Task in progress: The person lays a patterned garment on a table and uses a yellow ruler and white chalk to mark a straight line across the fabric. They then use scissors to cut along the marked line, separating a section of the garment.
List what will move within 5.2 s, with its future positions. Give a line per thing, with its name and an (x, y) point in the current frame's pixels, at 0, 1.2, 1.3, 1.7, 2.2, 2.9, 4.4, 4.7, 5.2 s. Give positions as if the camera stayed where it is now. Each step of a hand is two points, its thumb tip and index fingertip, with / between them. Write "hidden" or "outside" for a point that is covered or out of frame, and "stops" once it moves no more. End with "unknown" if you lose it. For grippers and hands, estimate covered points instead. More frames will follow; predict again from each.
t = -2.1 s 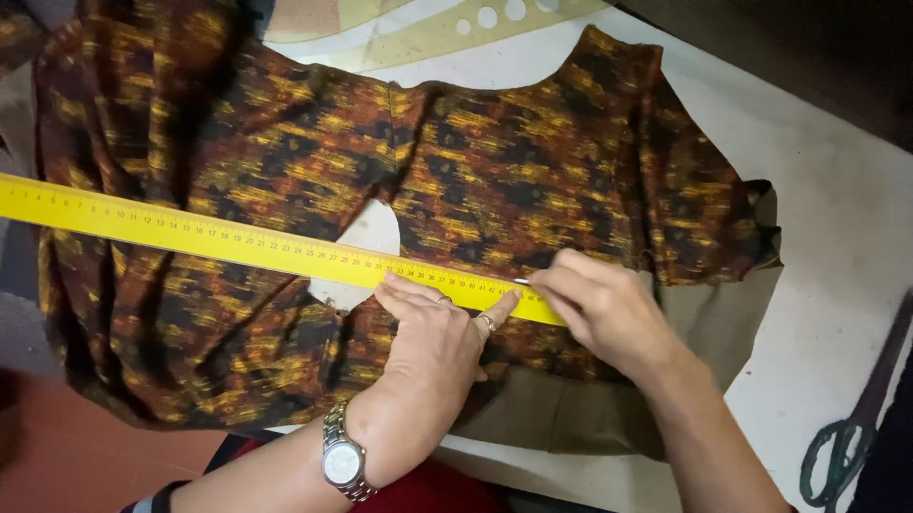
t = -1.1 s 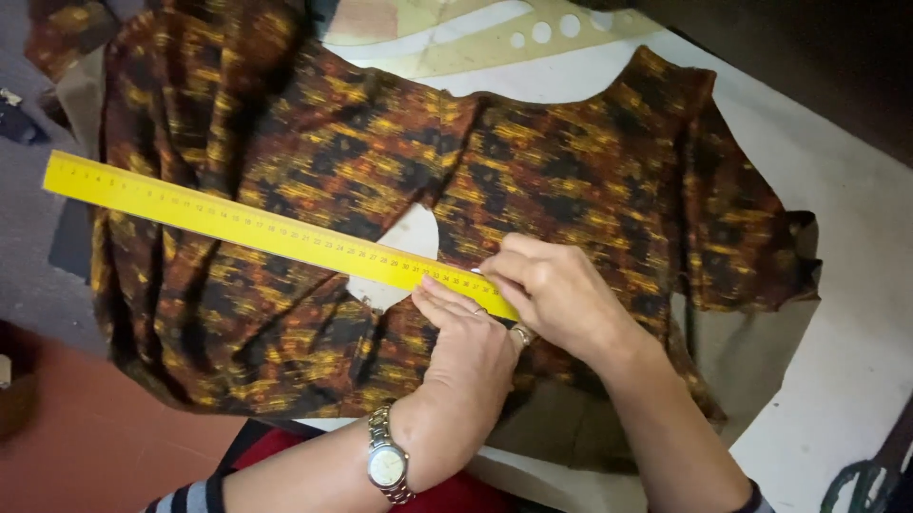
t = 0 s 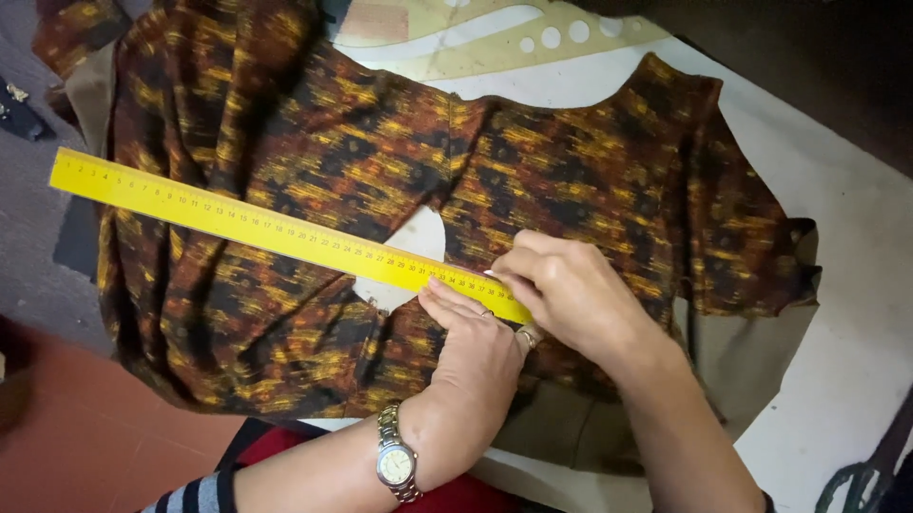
yellow straight ruler: (324, 248) (335, 251) (336, 251) (337, 252) (337, 254) (316, 268) hidden hidden outside
white tailor's chalk: (489, 274) (644, 322) (651, 326) (607, 312) (632, 322) (514, 381) (726, 354) (822, 399) (877, 424)
left hand: (498, 341)/(500, 307) (494, 346)/(557, 307) (495, 342)/(555, 307) (500, 344)/(555, 308) (501, 341)/(553, 307) (366, 294)/(360, 288) (316, 272)/(330, 258) (310, 272)/(328, 264) (306, 264)/(270, 320)
right hand: (501, 280)/(498, 277) (660, 335)/(650, 328) (671, 346)/(654, 327) (622, 323)/(613, 311) (648, 335)/(636, 321) (508, 382)/(506, 380) (727, 356)/(737, 350) (827, 402)/(835, 406) (880, 430)/(888, 434)

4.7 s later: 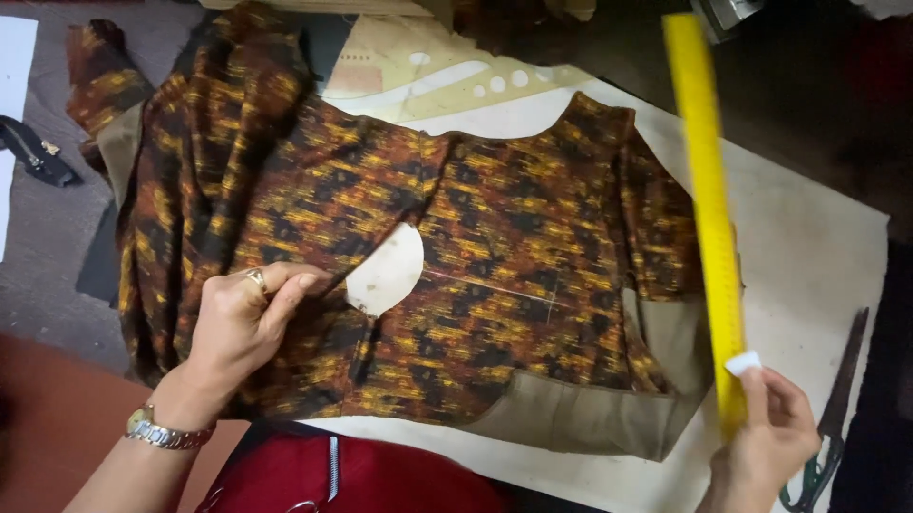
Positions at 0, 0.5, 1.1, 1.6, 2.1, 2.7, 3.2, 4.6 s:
yellow straight ruler: (713, 228) (832, 299) (845, 297) stops
white tailor's chalk: (743, 363) (805, 391) (777, 267) stops
left hand: (308, 281)/(322, 275) (304, 274)/(274, 323) (310, 274)/(279, 312) (317, 273)/(307, 294) (327, 271)/(319, 286) (278, 249)/(277, 244) (280, 257)/(279, 239) (342, 169)/(339, 149)
right hand: (751, 368)/(759, 371) (811, 397)/(819, 400) (785, 272)/(794, 271) (756, 287)/(757, 291) (629, 336)/(637, 338) (689, 353)/(699, 342) (668, 321)/(668, 321) (632, 316)/(624, 322)

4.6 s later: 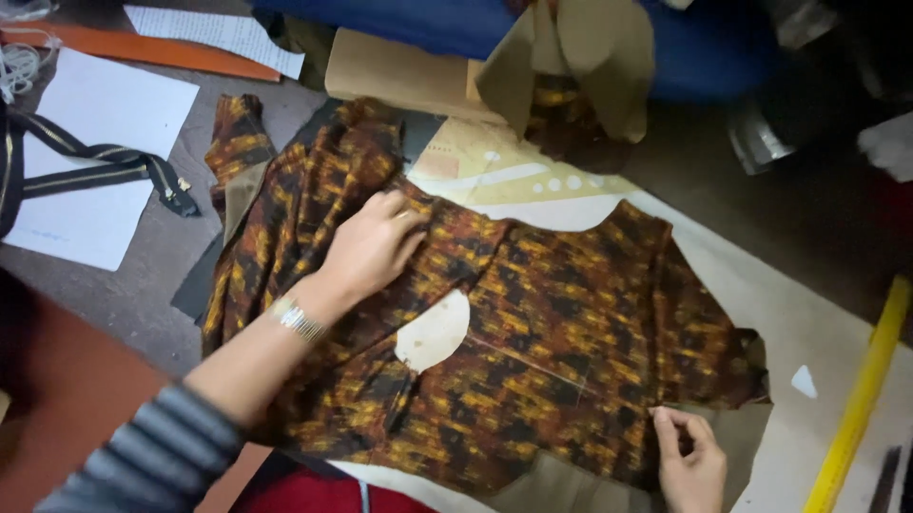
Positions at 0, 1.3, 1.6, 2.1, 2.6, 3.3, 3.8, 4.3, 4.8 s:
translucent French curve ruler: (516, 188) (560, 229) (816, 451) outside outside stops
left hand: (422, 237)/(422, 220) (599, 314)/(594, 309) (609, 380)/(650, 366) (387, 357)/(400, 338) (370, 304)/(358, 286) (361, 279)/(349, 277) (414, 296)/(407, 282) (406, 284)/(401, 275) (397, 280)/(397, 266)
right hand: (663, 411)/(654, 416) (651, 365)/(660, 313) outside/(819, 471) outside (738, 442)/(738, 425) (611, 388)/(630, 357) stops

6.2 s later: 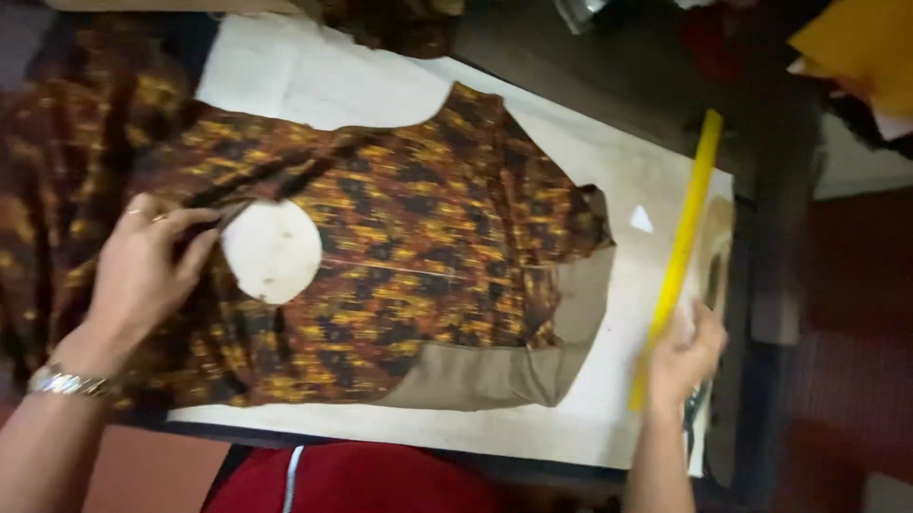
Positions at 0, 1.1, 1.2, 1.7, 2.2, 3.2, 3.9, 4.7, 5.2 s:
brown and yellow patterned garment: (332, 237) (334, 239) (335, 241) (334, 238) (319, 240) (302, 228) (296, 230) stops
green-handled scissors: (705, 356) (705, 356) (708, 351) (709, 337) (630, 340) (360, 327) (257, 339) (310, 359) (253, 368)
left hand: (213, 235)/(211, 210) (199, 257)/(215, 241) (200, 258)/(215, 242) (196, 262)/(209, 244) (219, 308)/(236, 295) (269, 329)/(263, 307) (267, 329)/(261, 314) stops
right hand: (682, 320)/(698, 304) (712, 381)/(710, 381) (687, 389)/(701, 382) (693, 400)/(714, 388) (576, 360)/(623, 320) (423, 337)/(437, 317) (421, 341)/(411, 331) (395, 368)/(408, 353) (407, 410)/(395, 367)

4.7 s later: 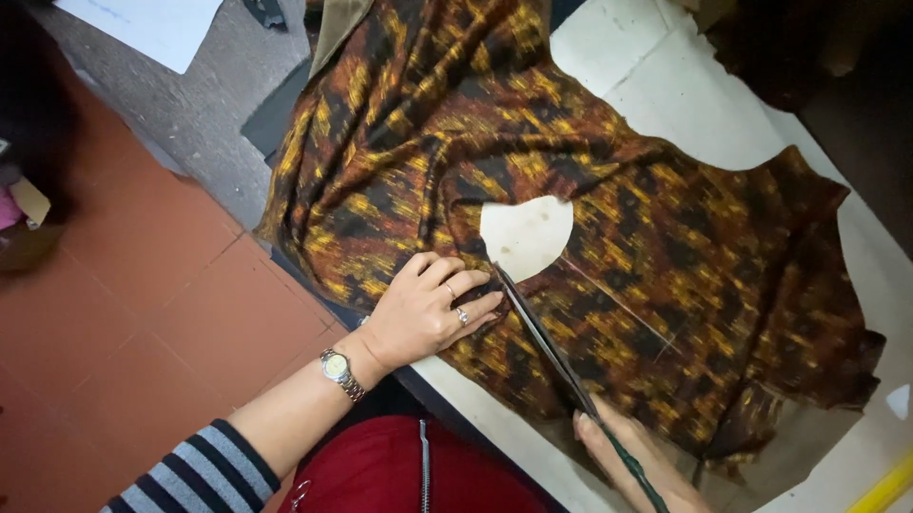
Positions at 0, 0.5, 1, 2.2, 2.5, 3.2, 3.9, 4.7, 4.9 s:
brown and yellow patterned garment: (582, 234) (580, 234) (581, 236) (581, 233) (585, 230) (588, 232) (594, 219) (601, 216) (603, 219)
green-handled scissors: (582, 395) (584, 397) (582, 399) (573, 394) (570, 390) (651, 349) (678, 316) (689, 342) (688, 342)
left hand: (498, 313)/(500, 295) (497, 316)/(496, 297) (492, 315)/(495, 303) (495, 314)/(495, 303) (498, 313)/(497, 300) (532, 177)/(518, 138) (514, 102)/(507, 118) (605, 197)/(602, 200) (580, 129)/(587, 120)
right hand: (587, 420)/(579, 398) (608, 486)/(577, 414) outside/(572, 416) (573, 442)/(557, 405) (608, 415)/(561, 413) (641, 357)/(665, 403) (693, 314)/(640, 334) (714, 370)/(664, 382) (711, 362)/(664, 376)

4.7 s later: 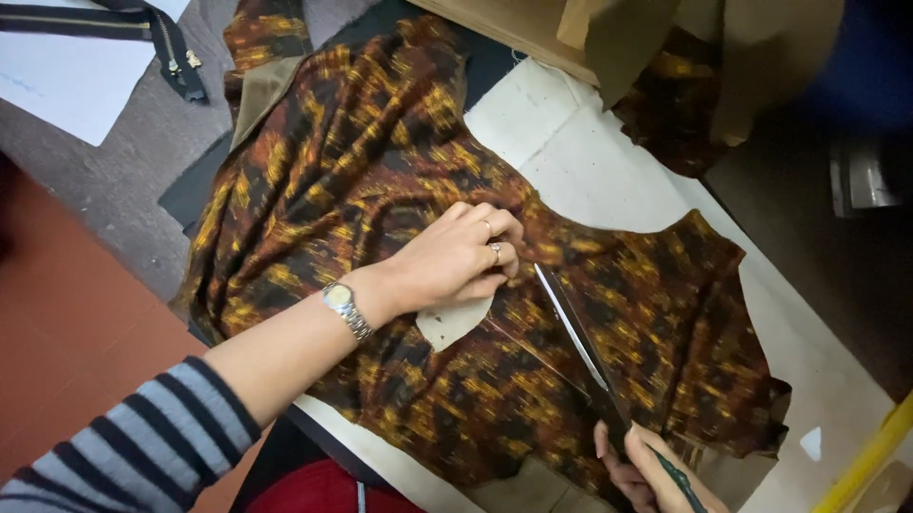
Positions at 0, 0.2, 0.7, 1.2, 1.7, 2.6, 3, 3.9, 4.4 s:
green-handled scissors: (611, 399) (606, 401) (587, 403) (592, 398) (598, 383) (598, 374) (605, 373) (603, 364) (608, 364)
left hand: (507, 276)/(506, 277) (481, 213)/(488, 205) (487, 211)/(489, 220) (472, 300)/(493, 267) (450, 296)/(464, 261) (485, 259)/(493, 256) stops
right hand: (630, 429)/(588, 440) (625, 422)/(584, 436) (597, 420)/(577, 423) (608, 418)/(584, 418) (607, 399)/(580, 436) (602, 385)/(602, 437) (604, 378)/(611, 427) (642, 437)/(600, 381) (659, 428)/(614, 368)

